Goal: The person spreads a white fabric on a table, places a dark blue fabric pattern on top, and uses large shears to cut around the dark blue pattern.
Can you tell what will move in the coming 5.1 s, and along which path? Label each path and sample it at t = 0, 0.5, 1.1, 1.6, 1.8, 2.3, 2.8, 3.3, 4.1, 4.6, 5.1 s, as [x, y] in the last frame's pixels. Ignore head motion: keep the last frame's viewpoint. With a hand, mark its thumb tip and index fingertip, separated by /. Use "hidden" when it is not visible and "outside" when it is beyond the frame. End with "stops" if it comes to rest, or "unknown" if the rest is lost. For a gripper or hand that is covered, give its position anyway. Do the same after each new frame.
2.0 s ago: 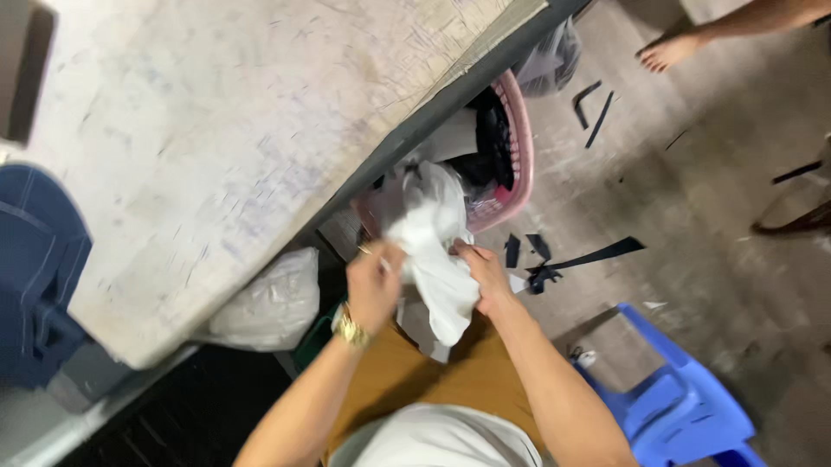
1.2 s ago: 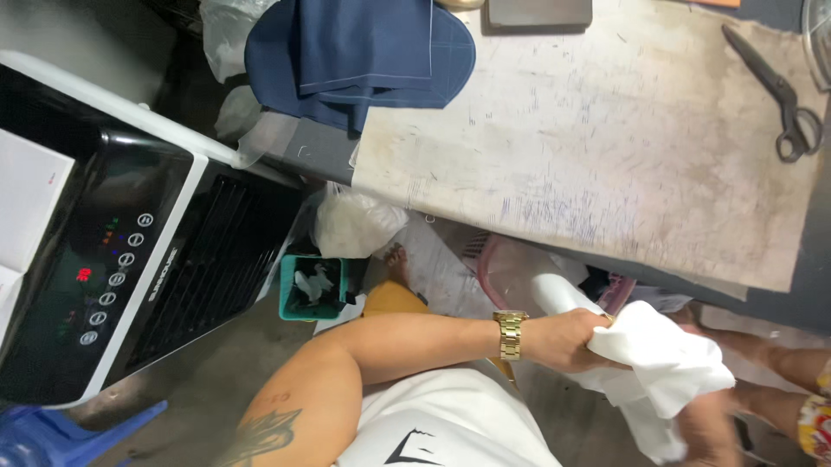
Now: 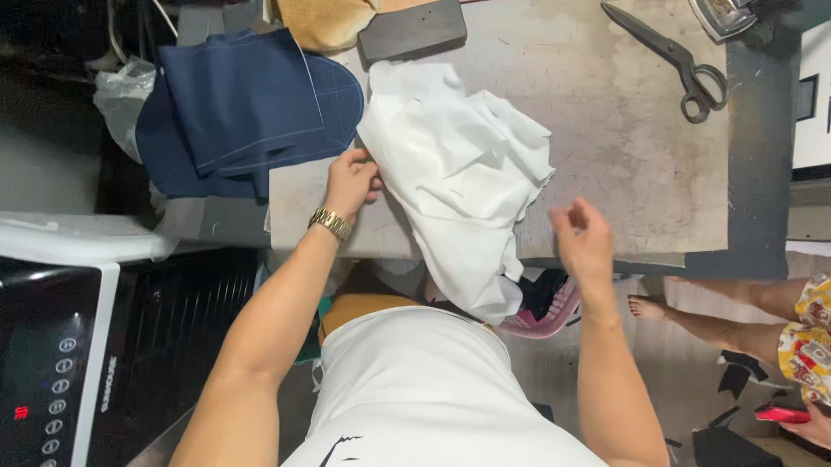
white fabric: [457, 179] [460, 154] [445, 164] [453, 184] [443, 165] [383, 155] [308, 60] [443, 143] [460, 155] [430, 151] [435, 156]
left hand: [374, 167]/[370, 155] [444, 205]/[462, 163] [402, 116]/[411, 121] [422, 106]/[420, 110] [406, 60]/[400, 60] [379, 54]/[376, 50] outside [291, 28]/[298, 15] [421, 173]/[425, 176] [329, 160]/[311, 177] [350, 233]/[326, 225]
right hand: [550, 208]/[572, 199] [489, 197]/[500, 188] [503, 132]/[508, 126] [547, 147]/[584, 155] [525, 121]/[527, 133] [397, 29]/[398, 37] [387, 235]/[389, 228] [526, 166]/[556, 158] [597, 131]/[593, 147] [461, 137]/[484, 134] [697, 187]/[721, 181]

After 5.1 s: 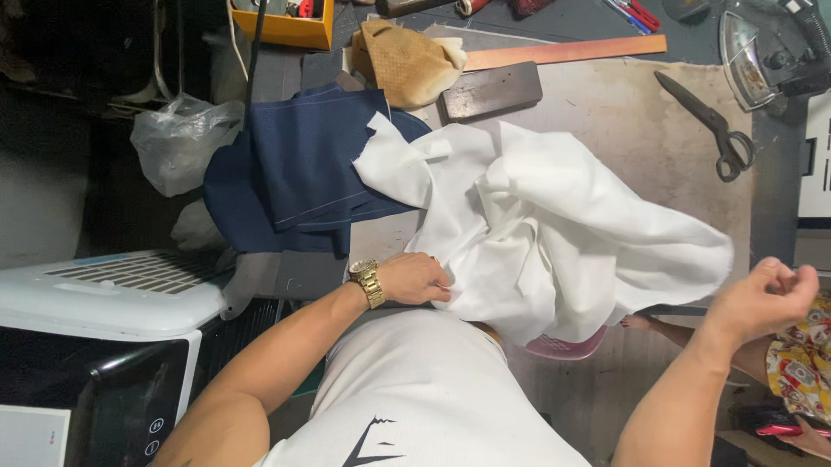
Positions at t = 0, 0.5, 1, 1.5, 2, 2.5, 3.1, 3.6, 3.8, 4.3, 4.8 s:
white fabric: [539, 227] [530, 232] [534, 219] [517, 234] [557, 258] [514, 233] [494, 233] [509, 238] [506, 238] [508, 239] [514, 241]
left hand: [448, 296]/[424, 288] [458, 211]/[466, 205] [377, 110]/[384, 106] [451, 231]/[445, 217] [544, 222]/[539, 155] [427, 230]/[441, 224] [349, 167]/[351, 185] [263, 149]/[277, 148] [259, 136]/[266, 159] [418, 197]/[431, 154] [449, 171]/[439, 170]
right hand: [779, 267]/[803, 265] [674, 196]/[670, 193] [514, 254]/[535, 227] [563, 234]/[589, 224] [569, 184]/[564, 179] [522, 283]/[526, 281] [573, 247]/[570, 248] [722, 236]/[716, 243] [664, 237]/[661, 242] [628, 238]/[627, 238] [660, 263]/[658, 265]

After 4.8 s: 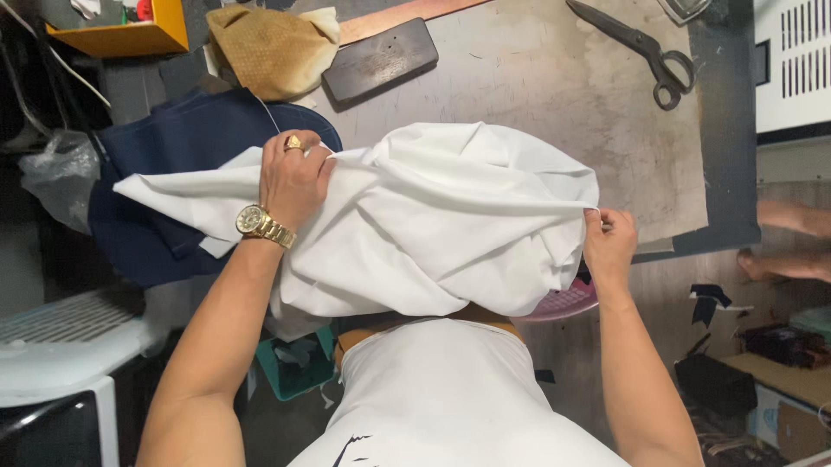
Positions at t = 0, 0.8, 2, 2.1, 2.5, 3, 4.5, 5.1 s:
white fabric: [428, 218] [513, 210] [539, 182] [555, 173] [551, 180] [551, 189] [527, 180] [529, 178]
left hand: [335, 157]/[325, 158] [410, 205]/[392, 150] [389, 157]/[380, 164] [383, 94]/[371, 90] [385, 105]/[376, 87] [459, 183]/[454, 171] [308, 107]/[303, 109] [327, 81]/[317, 91]
right hand: [593, 211]/[593, 214] [636, 177]/[702, 168] [626, 184]/[657, 169] [608, 173]/[648, 155] [521, 227]/[536, 217] [468, 244]/[486, 233] [464, 254]/[488, 236] [560, 247]/[577, 235]

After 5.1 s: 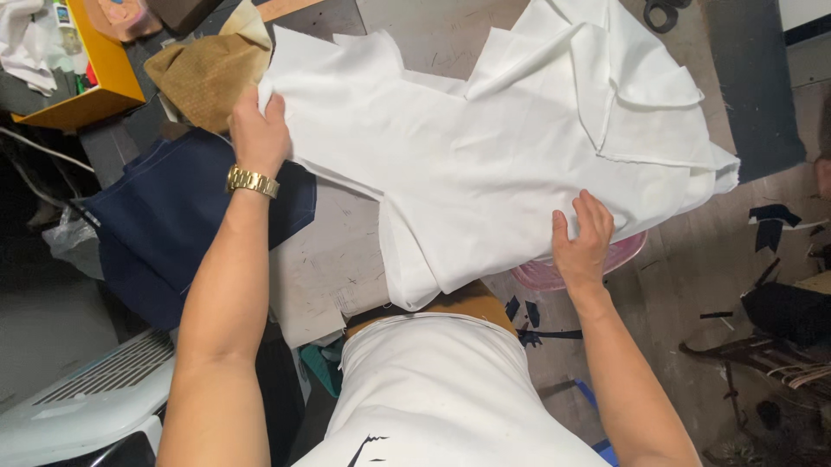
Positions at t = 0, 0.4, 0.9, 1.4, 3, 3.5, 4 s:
white fabric: [506, 149] [502, 151] [487, 165] [505, 146] hidden hidden [489, 85]
left hand: [275, 97]/[268, 111] [246, 97]/[241, 105] [406, 271]/[363, 257] [346, 203]/[318, 197] unknown
right hand: [558, 214]/[574, 198] [610, 131]/[631, 115] [624, 101]/[641, 115] [653, 26]/[692, 8] unknown

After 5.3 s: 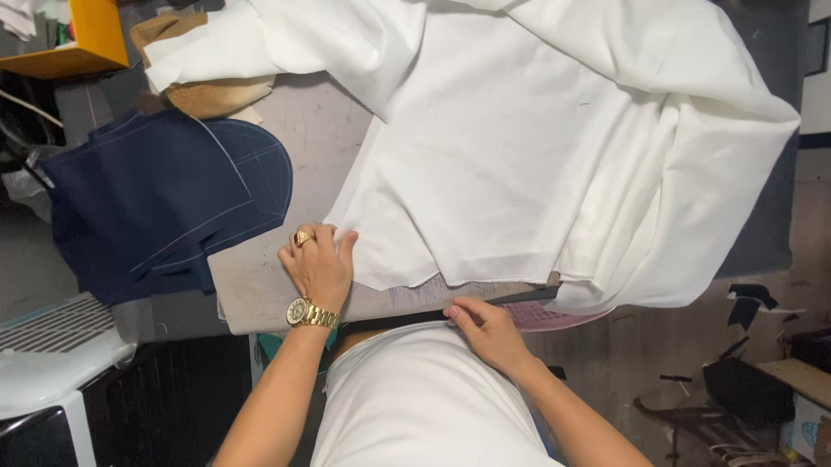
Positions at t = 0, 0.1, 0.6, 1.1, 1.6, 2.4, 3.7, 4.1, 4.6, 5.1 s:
white fabric: [539, 143] [537, 149] [539, 161] [546, 121] [518, 159] [504, 149] [528, 159] [505, 154] [510, 174] [501, 178]
left hand: [357, 232]/[331, 231] [346, 231]/[331, 240] [331, 209]/[328, 219] [125, 97]/[122, 99] [306, 259]/[299, 265] [348, 86]/[333, 104] [384, 196]/[386, 196] [364, 271]/[359, 257] [339, 309]/[330, 306] [298, 293]/[299, 298]
right hand: [451, 309]/[448, 301] [464, 301]/[459, 294] [430, 313]/[423, 297] [778, 163]/[789, 154] [678, 228]/[697, 233] [628, 91]/[625, 97] [475, 248]/[477, 233] [503, 237]/[506, 227] [561, 257]/[573, 225] [622, 297]/[624, 239]

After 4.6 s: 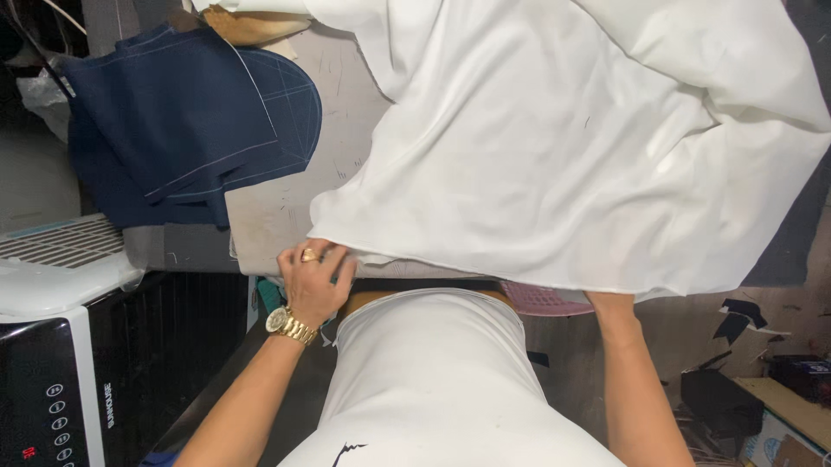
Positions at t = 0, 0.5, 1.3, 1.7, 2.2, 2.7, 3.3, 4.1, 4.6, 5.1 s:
white fabric: [552, 143] [544, 145] [563, 118] [575, 120] [565, 133] [545, 141] [544, 144] [555, 158] [549, 140] [550, 106]
left hand: [354, 259]/[346, 255] [317, 237]/[317, 242] [349, 182]/[346, 192] [361, 177]/[359, 178] [346, 187]/[346, 188] [309, 210]/[311, 225] [383, 252]/[382, 244] [368, 213]/[358, 186] [332, 203]/[309, 176] [401, 57]/[409, 42]
right hand: [588, 236]/[607, 206] [648, 283]/[657, 227] [645, 174]/[664, 171] [760, 236]/[740, 190] [666, 270]/[670, 245] [709, 217]/[721, 243] [682, 242]/[686, 250] [630, 251]/[632, 237] [597, 217]/[606, 208] [616, 94]/[618, 91]

